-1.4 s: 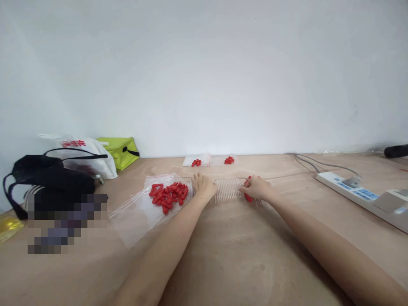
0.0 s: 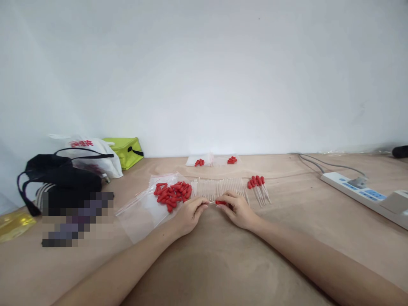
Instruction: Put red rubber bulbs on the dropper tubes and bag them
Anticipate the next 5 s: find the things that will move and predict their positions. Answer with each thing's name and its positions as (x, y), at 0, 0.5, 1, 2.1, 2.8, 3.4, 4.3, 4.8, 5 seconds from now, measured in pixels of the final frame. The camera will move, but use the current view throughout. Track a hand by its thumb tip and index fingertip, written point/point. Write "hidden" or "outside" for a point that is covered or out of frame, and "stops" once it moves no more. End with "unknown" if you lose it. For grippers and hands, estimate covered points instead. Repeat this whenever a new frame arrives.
red rubber bulb: (221, 202) (221, 205) (222, 209) (225, 207) (238, 172) (256, 179) hidden hidden hidden
clear glass dropper tube: (210, 203) (211, 206) (213, 210) (213, 208) (226, 190) (261, 192) hidden hidden hidden
red rubber bulb: hidden hidden hidden hidden hidden hidden (230, 195) (224, 212) (223, 213)
left hand: (205, 205)/(209, 206) (208, 207)/(212, 208) (209, 210)/(214, 212) (209, 209)/(210, 212) (213, 210)/(216, 203) (210, 210)/(212, 207) (197, 191)/(195, 189) (197, 184)/(191, 183) (196, 183)/(189, 180)
right hand: (220, 206)/(215, 204) (219, 207)/(215, 207) (218, 213)/(217, 212) (220, 211)/(220, 211) (234, 175)/(232, 170) (255, 176)/(258, 174) (236, 196)/(238, 198) (225, 220)/(230, 211) (224, 217)/(230, 214)

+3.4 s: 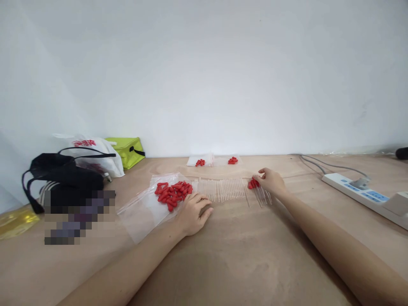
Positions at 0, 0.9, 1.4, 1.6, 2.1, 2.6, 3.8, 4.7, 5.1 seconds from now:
red rubber bulb: hidden (230, 195) (225, 212) (224, 212) (224, 205) (228, 192) (224, 206) (229, 202) (227, 210)
clear glass dropper tube: hidden hidden hidden hidden hidden (206, 181) (213, 206) (215, 204) (214, 209)
left hand: (211, 209)/(212, 207) (197, 191)/(196, 189) (197, 184)/(192, 182) (197, 183)/(190, 180) (197, 184)/(193, 182) (205, 180)/(206, 181) (208, 207)/(215, 206) (209, 207)/(213, 205) (208, 209)/(209, 214)
right hand: (256, 176)/(259, 174) (237, 196)/(239, 199) (226, 220)/(230, 211) (225, 217)/(231, 214) (224, 209)/(230, 209) (227, 194)/(227, 190) (222, 209)/(217, 207) (225, 206)/(223, 205) (223, 213)/(221, 212)

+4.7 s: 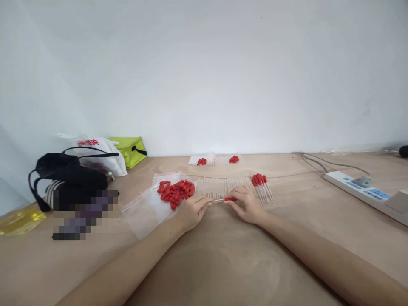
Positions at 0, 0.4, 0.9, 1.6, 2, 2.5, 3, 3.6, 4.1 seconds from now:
red rubber bulb: (230, 200) (229, 207) (225, 206) (268, 163) (265, 175) (261, 180) (264, 178) stops
clear glass dropper tube: (217, 201) (215, 207) (215, 206) (269, 179) (269, 189) (267, 192) hidden hidden hidden
left hand: (211, 205)/(215, 203) (210, 207)/(210, 211) (209, 206)/(211, 210) (211, 205)/(213, 201) (211, 205)/(213, 203) (210, 204)/(212, 202) (191, 194)/(192, 189) (194, 189)/(191, 189) (193, 187)/(192, 189)
right hand: (226, 203)/(225, 203) (224, 211)/(223, 209) (223, 209)/(219, 208) (265, 165)/(263, 162) (261, 175)/(262, 172) (261, 175)/(262, 173) (242, 186)/(245, 188) (252, 194)/(252, 191) (247, 191)/(249, 189)

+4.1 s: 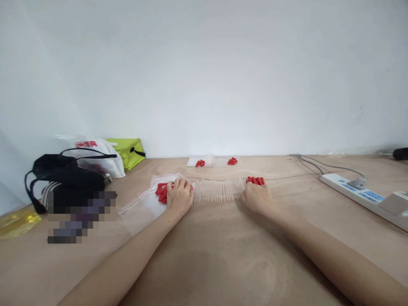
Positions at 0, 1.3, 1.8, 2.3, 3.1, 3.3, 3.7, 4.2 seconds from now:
red rubber bulb: (190, 189) (206, 197) (205, 198) (205, 202) (205, 205) (201, 199) (202, 206) (203, 209)
clear glass dropper tube: (243, 192) (216, 198) (216, 199) (215, 203) (216, 206) (213, 202) (216, 207) (217, 210)
left hand: (191, 189)/(190, 191) (205, 199)/(210, 199) (205, 200)/(209, 199) (206, 203)/(209, 204) (208, 205)/(212, 205) (206, 200)/(206, 198) (208, 208)/(208, 206) (211, 213)/(212, 211)
right hand: (245, 193)/(247, 191) (226, 204)/(222, 204) (225, 203)/(221, 204) (224, 205)/(221, 209) (222, 208)/(221, 214) (220, 205)/(220, 211) (223, 209)/(220, 213) (223, 210)/(220, 215)

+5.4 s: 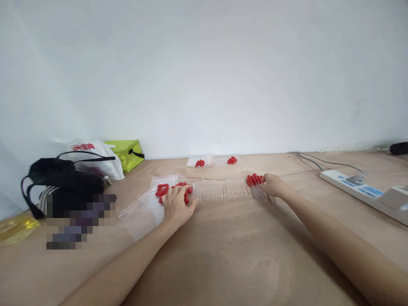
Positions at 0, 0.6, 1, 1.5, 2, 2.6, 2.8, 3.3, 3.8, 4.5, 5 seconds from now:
red rubber bulb: hidden hidden (189, 188) (209, 212) (206, 204) (207, 205) (207, 205) (207, 206) (207, 208) (208, 208) (209, 215)
clear glass dropper tube: hidden hidden (243, 186) (229, 189) (219, 206) (219, 205) (219, 206) (218, 207) (218, 209) (219, 209) (220, 212)
left hand: (196, 199)/(190, 188) (191, 188)/(187, 190) (190, 187)/(187, 189) (206, 216)/(212, 211) (207, 206)/(210, 207) (209, 207)/(214, 208) (210, 207)/(214, 209) (211, 207)/(214, 209) (210, 208)/(213, 212) (211, 208)/(215, 209) (213, 216)/(216, 218)
right hand: (262, 185)/(262, 184) (248, 185)/(246, 185) (245, 184)/(246, 184) (234, 194)/(234, 198) (230, 211)/(224, 213) (228, 210)/(220, 210) (227, 211)/(218, 209) (229, 211)/(217, 209) (228, 212)/(217, 212) (228, 212)/(220, 214) (234, 212)/(226, 215)

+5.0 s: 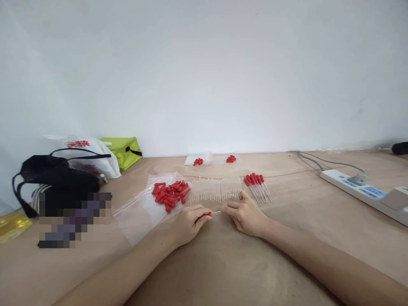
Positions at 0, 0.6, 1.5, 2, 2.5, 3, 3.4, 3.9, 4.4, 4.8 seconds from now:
left hand: (210, 216)/(213, 219) (210, 214)/(213, 216) (209, 210)/(212, 213) (210, 214)/(213, 214) (209, 214)/(210, 215) (211, 216)/(213, 218) (210, 215)/(206, 229) (209, 211)/(197, 230) (208, 212)/(201, 230) (213, 222)/(211, 228)
right hand: (232, 213)/(223, 215) (230, 213)/(221, 215) (227, 210)/(221, 213) (223, 213)/(222, 220) (227, 211)/(227, 217) (225, 213)/(227, 218) (230, 213)/(225, 212) (231, 214)/(225, 213) (232, 214)/(224, 214) (225, 217)/(228, 225)

